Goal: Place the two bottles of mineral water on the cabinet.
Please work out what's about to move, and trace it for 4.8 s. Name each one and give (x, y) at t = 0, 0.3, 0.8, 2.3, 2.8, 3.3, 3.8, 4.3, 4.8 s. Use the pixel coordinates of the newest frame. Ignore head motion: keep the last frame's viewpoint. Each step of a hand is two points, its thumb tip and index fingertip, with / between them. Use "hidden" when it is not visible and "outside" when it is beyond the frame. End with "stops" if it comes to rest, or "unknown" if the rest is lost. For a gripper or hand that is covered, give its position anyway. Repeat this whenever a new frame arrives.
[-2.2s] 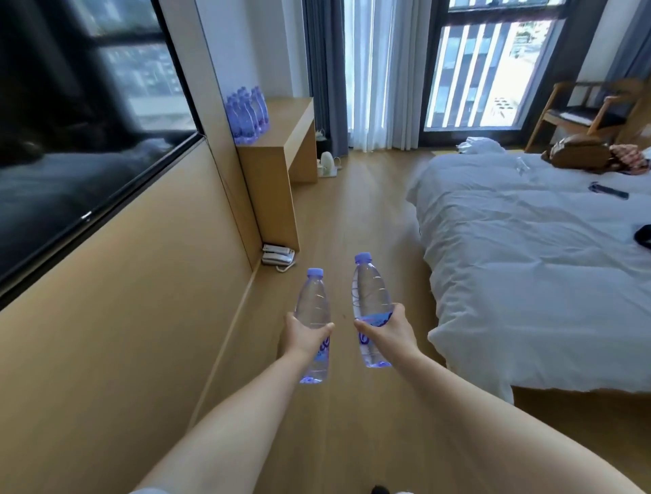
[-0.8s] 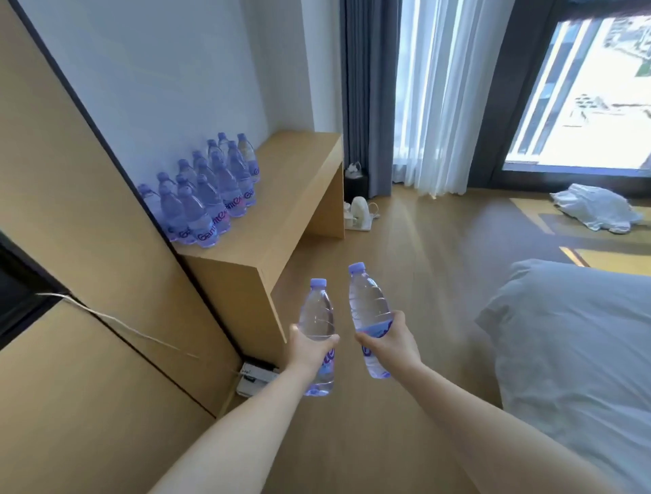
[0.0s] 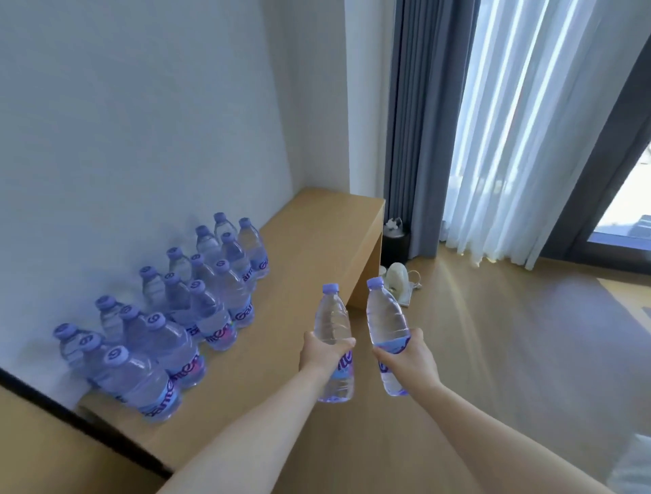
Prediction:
clear water bottle with blue cap: (334, 343) (322, 294) (288, 271) (259, 265) (260, 265) (260, 265) (260, 265) hidden hidden
clear water bottle with blue cap: (389, 337) (362, 280) (317, 249) (277, 238) (275, 247) (277, 248) (277, 248) hidden hidden
left hand: (353, 337)/(325, 336) (336, 289)/(316, 295) (299, 264)/(273, 273) (274, 265)/(254, 267) (279, 301)/(269, 301) (288, 319)/(282, 313) (285, 404)/(271, 407) outside unknown
right hand: (372, 348)/(396, 341) (351, 293)/(367, 285) (312, 267)/(316, 256) (279, 263)/(273, 254) (282, 271)/(275, 257) (290, 300)/(284, 304) (277, 372)/(276, 377) outside unknown

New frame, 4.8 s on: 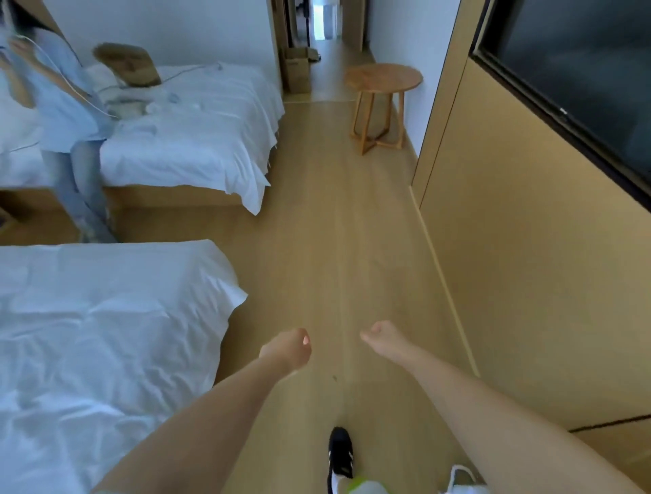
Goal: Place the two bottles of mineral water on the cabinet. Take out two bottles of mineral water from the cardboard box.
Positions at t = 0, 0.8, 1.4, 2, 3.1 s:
left hand: (303, 340)/(308, 341) (292, 156)/(296, 162) (322, 100)/(324, 107) (320, 69)/(320, 74) (313, 37)/(314, 41)
right hand: (362, 335)/(368, 347) (325, 161)/(330, 165) (346, 98)/(350, 106) (342, 67)/(345, 73) (330, 37)/(331, 42)

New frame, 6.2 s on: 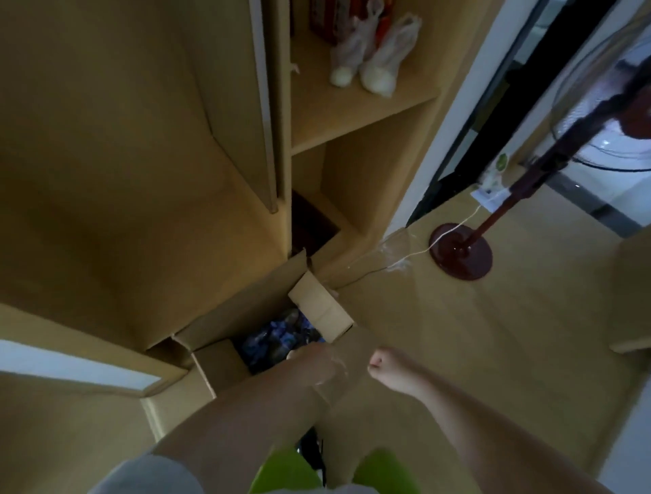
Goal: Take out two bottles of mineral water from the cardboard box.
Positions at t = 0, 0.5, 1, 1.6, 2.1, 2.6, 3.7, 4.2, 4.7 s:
clear water bottle with colorful label: hidden hidden (257, 327) (256, 338) (259, 331) (279, 324) (268, 353) (268, 352) (265, 341)
left hand: (326, 365)/(323, 371) (286, 349)/(292, 357) (281, 349)/(284, 347) (277, 362)/(276, 356) (265, 354)/(257, 343) (277, 324)/(278, 326) (276, 345)/(267, 356) (278, 346)/(268, 355) (273, 333)/(261, 343)
right hand: (370, 366)/(381, 373) (329, 337)/(337, 342) (289, 324)/(290, 327) (262, 327)/(264, 326) (262, 327)/(261, 317) (271, 303)/(272, 299) unknown

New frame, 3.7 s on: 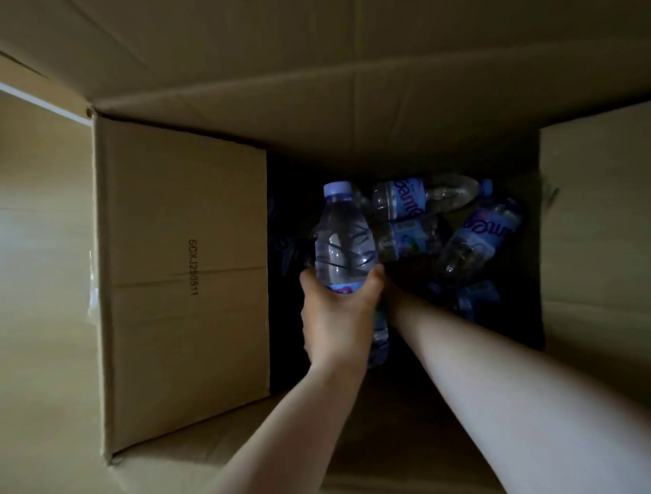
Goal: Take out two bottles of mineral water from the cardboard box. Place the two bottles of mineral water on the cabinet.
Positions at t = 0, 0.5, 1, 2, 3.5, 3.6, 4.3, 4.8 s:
left hand: (380, 266)/(340, 269) (384, 270)/(344, 270) (406, 264)/(337, 259) unknown

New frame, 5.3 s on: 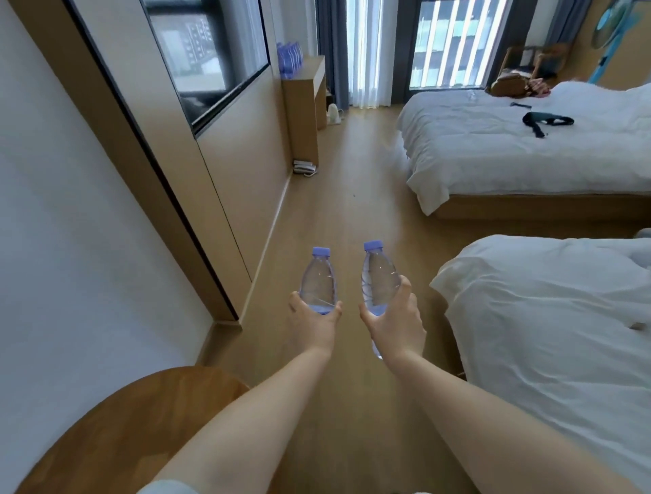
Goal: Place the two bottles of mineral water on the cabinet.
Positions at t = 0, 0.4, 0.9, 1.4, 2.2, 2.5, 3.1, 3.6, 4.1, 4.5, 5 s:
clear water bottle with colorful label: (317, 297) (321, 217) (320, 151) (330, 105) (334, 72) (341, 64) (337, 53) (330, 49) (315, 47) (300, 49) (289, 52)
clear water bottle with colorful label: (379, 295) (366, 204) (355, 143) (358, 101) (356, 71) (362, 61) (354, 52) (341, 46) (322, 43) (306, 48) (293, 48)
left hand: (338, 298)/(298, 292) (335, 216)/(304, 217) (330, 151)/(308, 151) (339, 104)/(321, 106) (341, 72)/(330, 74) (347, 63)/(338, 65) (342, 52)/(335, 54) (334, 48)/(328, 50) (318, 45)/(313, 47) (303, 47)/(300, 50) (291, 53)/(292, 54)
right hand: (361, 300)/(400, 274) (352, 205)/(379, 191) (346, 145)/(366, 135) (351, 102)/(365, 95) (352, 71)/(363, 66) (358, 62)/(367, 57) (351, 53)/(357, 48) (338, 46)/(343, 43) (321, 43)/(323, 43) (307, 49)/(305, 48) (296, 49)/(296, 49)

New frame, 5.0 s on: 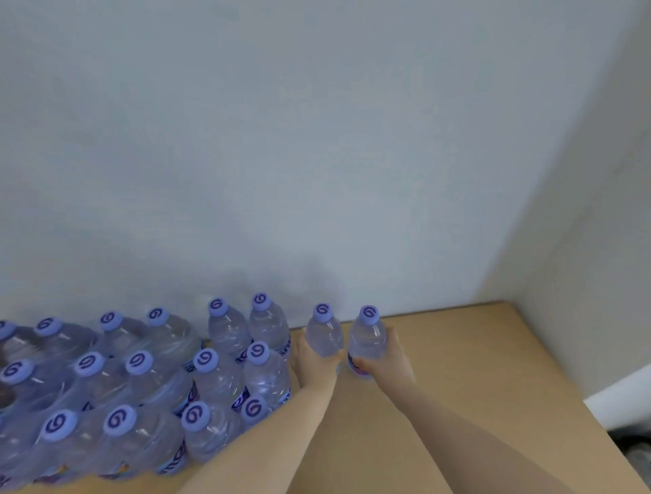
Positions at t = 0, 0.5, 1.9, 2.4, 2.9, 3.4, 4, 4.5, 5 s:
clear water bottle with colorful label: (324, 336) (314, 324) stops
clear water bottle with colorful label: (367, 341) (353, 322) (352, 318) stops
left hand: (334, 349)/(329, 353) (333, 337)/(313, 316) (323, 309)/(304, 297) (329, 315)/(308, 309) (335, 325)/(311, 318) (330, 322)/(302, 312) (322, 390)/(321, 381) (275, 480)/(284, 477) outside
right hand: (367, 363)/(375, 359) (352, 340)/(360, 324) (348, 326)/(361, 302) (354, 329)/(358, 305) (347, 323)/(361, 317) (349, 325)/(359, 311) (350, 382)/(353, 371) (313, 474)/(321, 489) outside

